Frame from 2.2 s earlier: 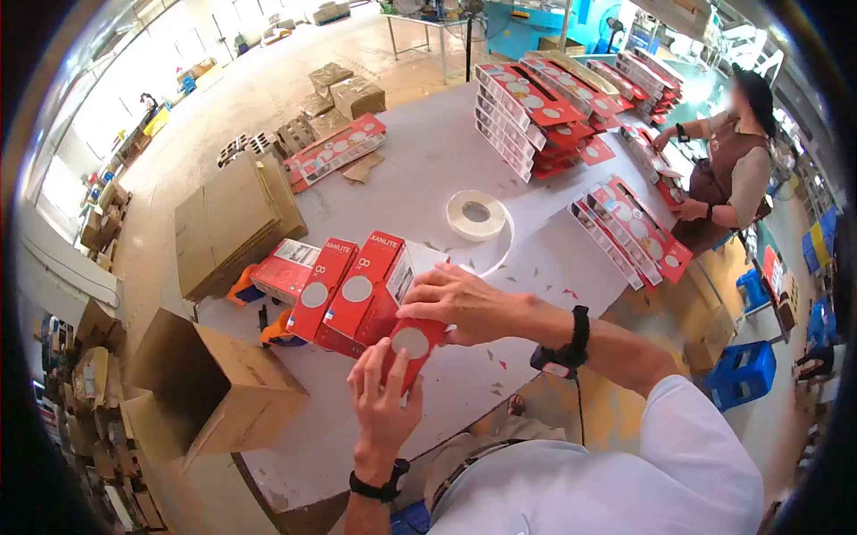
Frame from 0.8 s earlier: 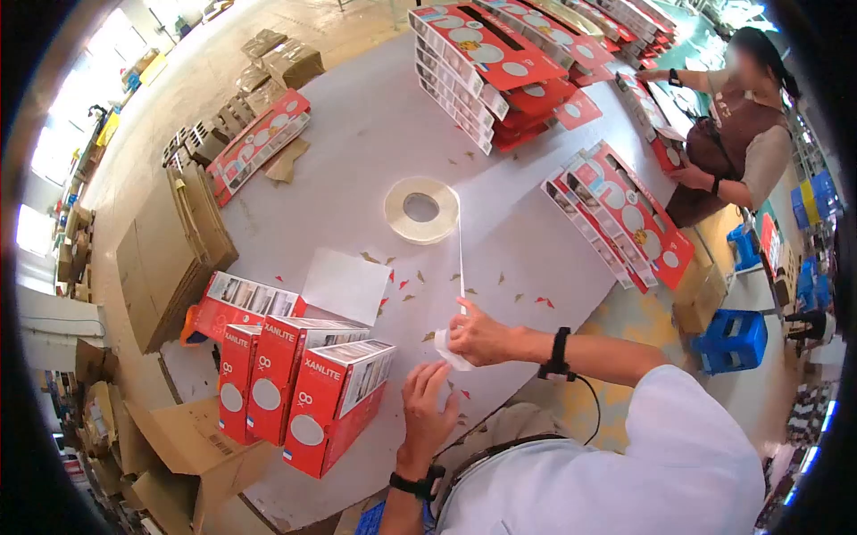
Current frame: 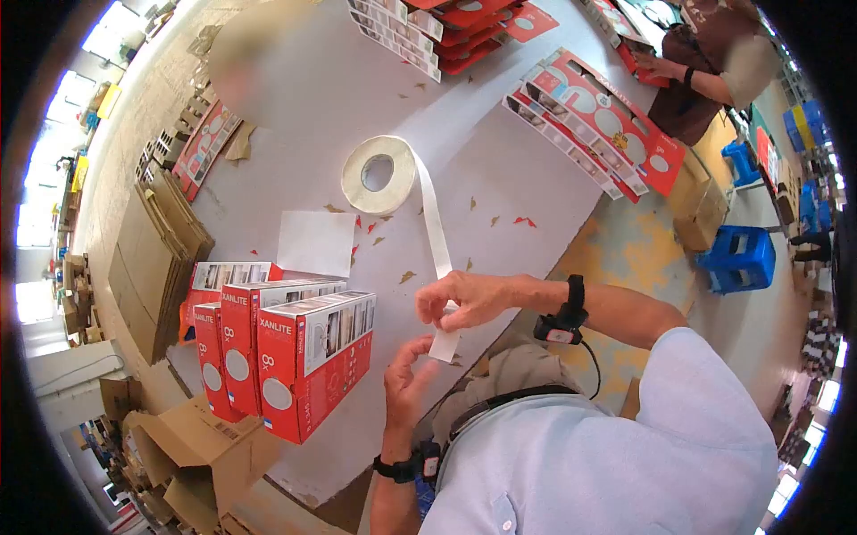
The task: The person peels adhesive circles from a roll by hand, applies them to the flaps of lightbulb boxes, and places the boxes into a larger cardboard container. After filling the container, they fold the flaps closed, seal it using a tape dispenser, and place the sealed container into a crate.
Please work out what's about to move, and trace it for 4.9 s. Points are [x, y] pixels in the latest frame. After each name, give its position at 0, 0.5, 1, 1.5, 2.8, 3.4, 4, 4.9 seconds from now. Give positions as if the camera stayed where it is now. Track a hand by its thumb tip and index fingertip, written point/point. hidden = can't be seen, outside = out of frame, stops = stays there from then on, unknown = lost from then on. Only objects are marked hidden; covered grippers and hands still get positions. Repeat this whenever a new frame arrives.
roll of adhesive circles on white backing strip: [379, 175] [406, 170] [438, 170] [427, 168] [418, 165] [420, 167] [415, 167] [415, 174]
left hand: [432, 363]/[435, 344] [446, 361]/[445, 355] [466, 362]/[463, 357] [454, 357]/[454, 353] [443, 355]/[442, 350] [447, 356]/[445, 351] [447, 358]/[446, 354] [442, 370]/[444, 365]
right hand: [446, 325]/[432, 322] [466, 324]/[459, 353] [473, 327]/[470, 340] [462, 324]/[461, 337] [464, 323]/[465, 335] [461, 351]/[463, 346] [461, 361]/[465, 353] [466, 353]/[467, 352]

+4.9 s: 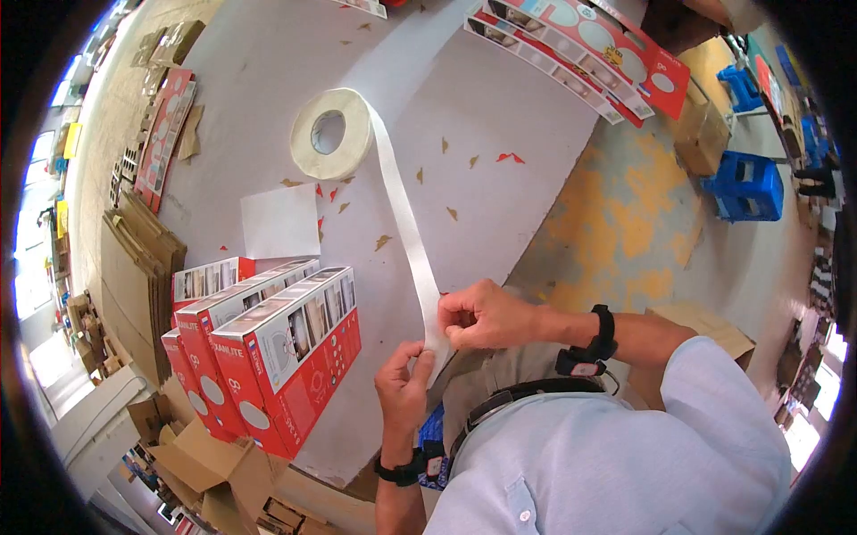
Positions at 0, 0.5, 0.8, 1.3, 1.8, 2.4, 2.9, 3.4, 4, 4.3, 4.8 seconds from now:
roll of adhesive circles on white backing strip: [331, 134] [335, 132] [337, 130] [336, 130] [334, 131] [329, 135] [327, 136] [324, 139] [312, 148] stops
left hand: [429, 354]/[431, 348] [414, 350]/[421, 349] [419, 347]/[423, 342] [429, 350]/[427, 343] [427, 352]/[426, 343] [430, 354]/[425, 347] [433, 369]/[431, 365] [430, 373]/[433, 366] [413, 371]/[415, 358] [422, 364]/[420, 357] [430, 369]/[423, 363]
right hand: [451, 336]/[454, 335] [436, 324]/[446, 340] [435, 315]/[445, 329] [437, 317]/[443, 333] [452, 325]/[455, 323] [445, 350]/[452, 344] [447, 356]/[445, 356] [441, 354]/[444, 356] [444, 351]/[439, 350] [436, 363]/[431, 359] [440, 364]/[441, 364]

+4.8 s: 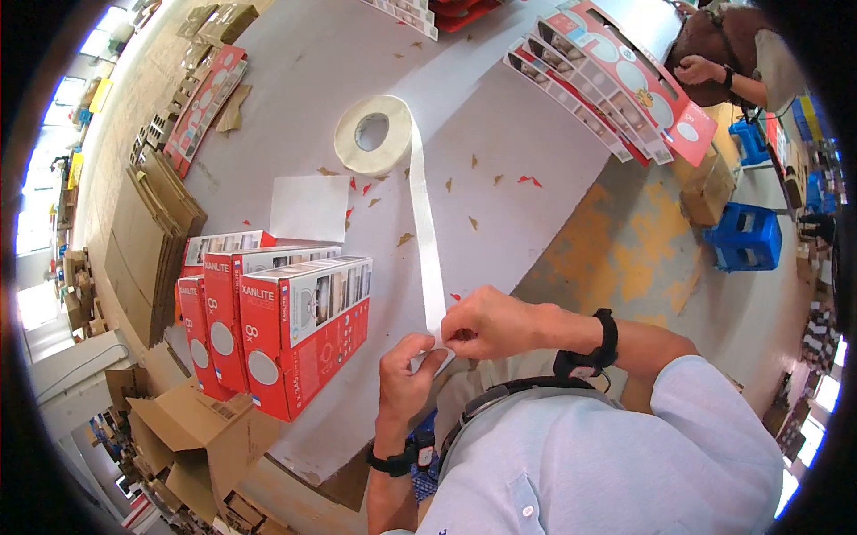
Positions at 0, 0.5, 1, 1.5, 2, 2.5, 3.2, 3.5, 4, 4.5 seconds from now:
roll of adhesive circles on white backing strip: [372, 134] [372, 136] [371, 136] [369, 137] [357, 139] [353, 142] [345, 149] stops
left hand: [442, 351]/[437, 343] [441, 362]/[438, 353] [431, 363]/[435, 352] [430, 365]/[436, 355] [408, 337]/[386, 319] [416, 336]/[405, 326] [418, 334]/[400, 322] [417, 334]/[402, 321] [404, 333]/[400, 322] [398, 325]/[404, 325]
right hand: [455, 342]/[456, 342] [451, 345]/[450, 346] [453, 330]/[455, 334] [412, 296]/[409, 292] [404, 288]/[403, 284] [396, 291]/[392, 288] [388, 302]/[386, 295] [385, 303]/[384, 296] [380, 300]/[375, 296] [389, 298]/[386, 291]

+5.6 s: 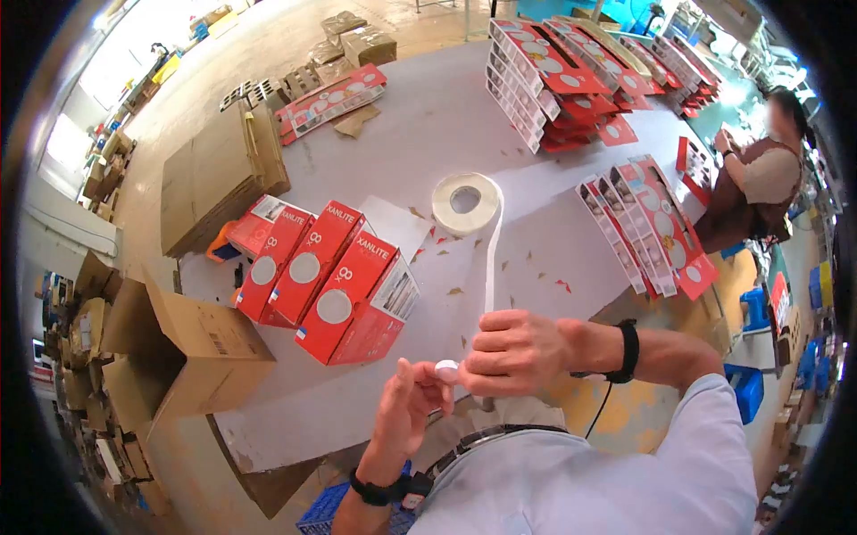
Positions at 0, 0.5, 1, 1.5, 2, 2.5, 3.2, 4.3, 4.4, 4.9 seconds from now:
red lightbulb box: [355, 300] [355, 300] [355, 300] [373, 292] [377, 310] [376, 312] [377, 310] [376, 307] [379, 307] [405, 325]
clear adhesive circle: hidden hidden [405, 375] [393, 310] [393, 338] [383, 344] [380, 342] [392, 339] [398, 340] hidden
left hand: [408, 360]/[446, 373] [393, 377]/[396, 379] [392, 372]/[390, 367] [375, 338]/[347, 321] [371, 348]/[358, 328] [375, 352]/[355, 339] [369, 356]/[365, 342] [377, 348]/[363, 339] [378, 348]/[363, 339] [397, 364]/[370, 342]
right hand: [472, 380]/[484, 375] [452, 377]/[451, 372] [413, 375]/[418, 374] [404, 319]/[400, 321] [404, 340]/[400, 344] [392, 339]/[387, 340] [387, 335]/[386, 339] [393, 334]/[396, 336] [406, 333]/[411, 334] [412, 362]/[365, 327]

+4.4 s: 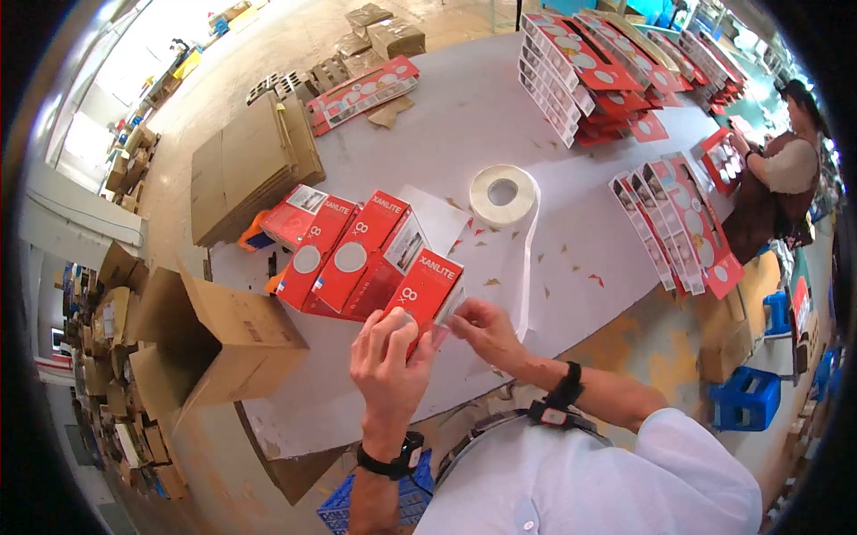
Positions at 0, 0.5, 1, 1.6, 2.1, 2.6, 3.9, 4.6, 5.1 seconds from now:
red lightbulb box: [422, 297] [438, 323] [400, 360] [155, 320] [109, 387] [108, 395] [178, 353] [202, 361] [202, 361]
open brown cardboard container: [210, 345] [210, 345] [210, 345] [225, 349] [256, 374] [259, 392] [248, 367] [238, 369] [238, 369]
left hand: [424, 336]/[411, 328] [444, 352]/[421, 330] [306, 429]/[260, 417] [200, 414]/[190, 407] [196, 454]/[189, 445] [193, 454]/[186, 444] [189, 440]/[189, 435] [321, 454]/[318, 444] [438, 386]/[444, 375]
right hand: [449, 323]/[453, 323] [457, 351]/[414, 316] [461, 364]/[419, 305] [185, 431]/[157, 324] [112, 396]/[78, 364] [106, 386]/[79, 370] [200, 357]/[193, 350] [353, 263]/[359, 261] [537, 341]/[528, 327]

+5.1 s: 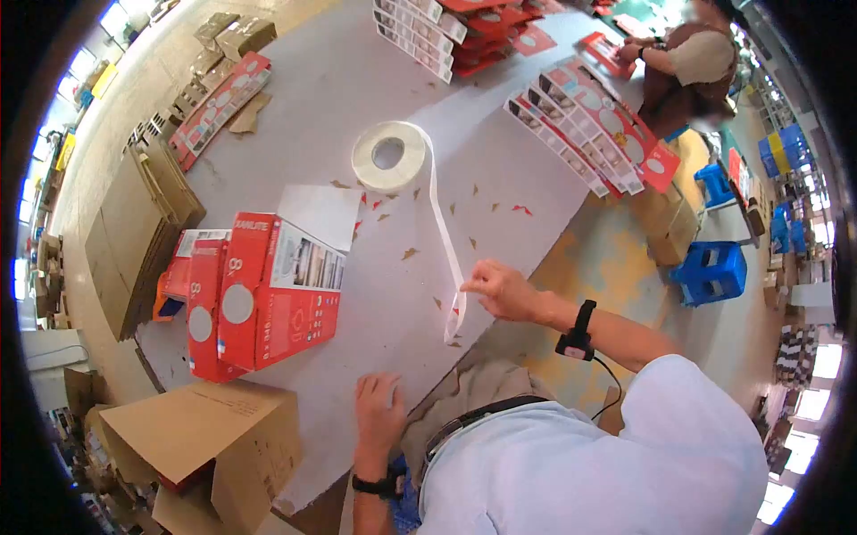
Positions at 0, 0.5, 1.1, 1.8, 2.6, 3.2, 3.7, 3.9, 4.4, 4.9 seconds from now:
roll of adhesive circles on white backing strip: [388, 156] [398, 150] [403, 145] [391, 150] [400, 124] [418, 127] [414, 127] [414, 127] [410, 127] [405, 127]
left hand: [397, 391]/[398, 377] [441, 341]/[437, 316] [426, 330]/[428, 322] [437, 352]/[428, 349] [420, 352]/[420, 347] [441, 365]/[436, 357] [429, 358]/[426, 356] [429, 358]/[426, 355] [419, 360]/[419, 353] [410, 362]/[410, 354]
right hand: [481, 300]/[466, 290] [464, 312]/[458, 312] [447, 287]/[447, 308] [410, 192]/[393, 171] [434, 296]/[430, 328] [436, 318]/[437, 333] [429, 314]/[430, 330] [428, 315]/[429, 332] [420, 320]/[420, 335] [414, 313]/[413, 329]

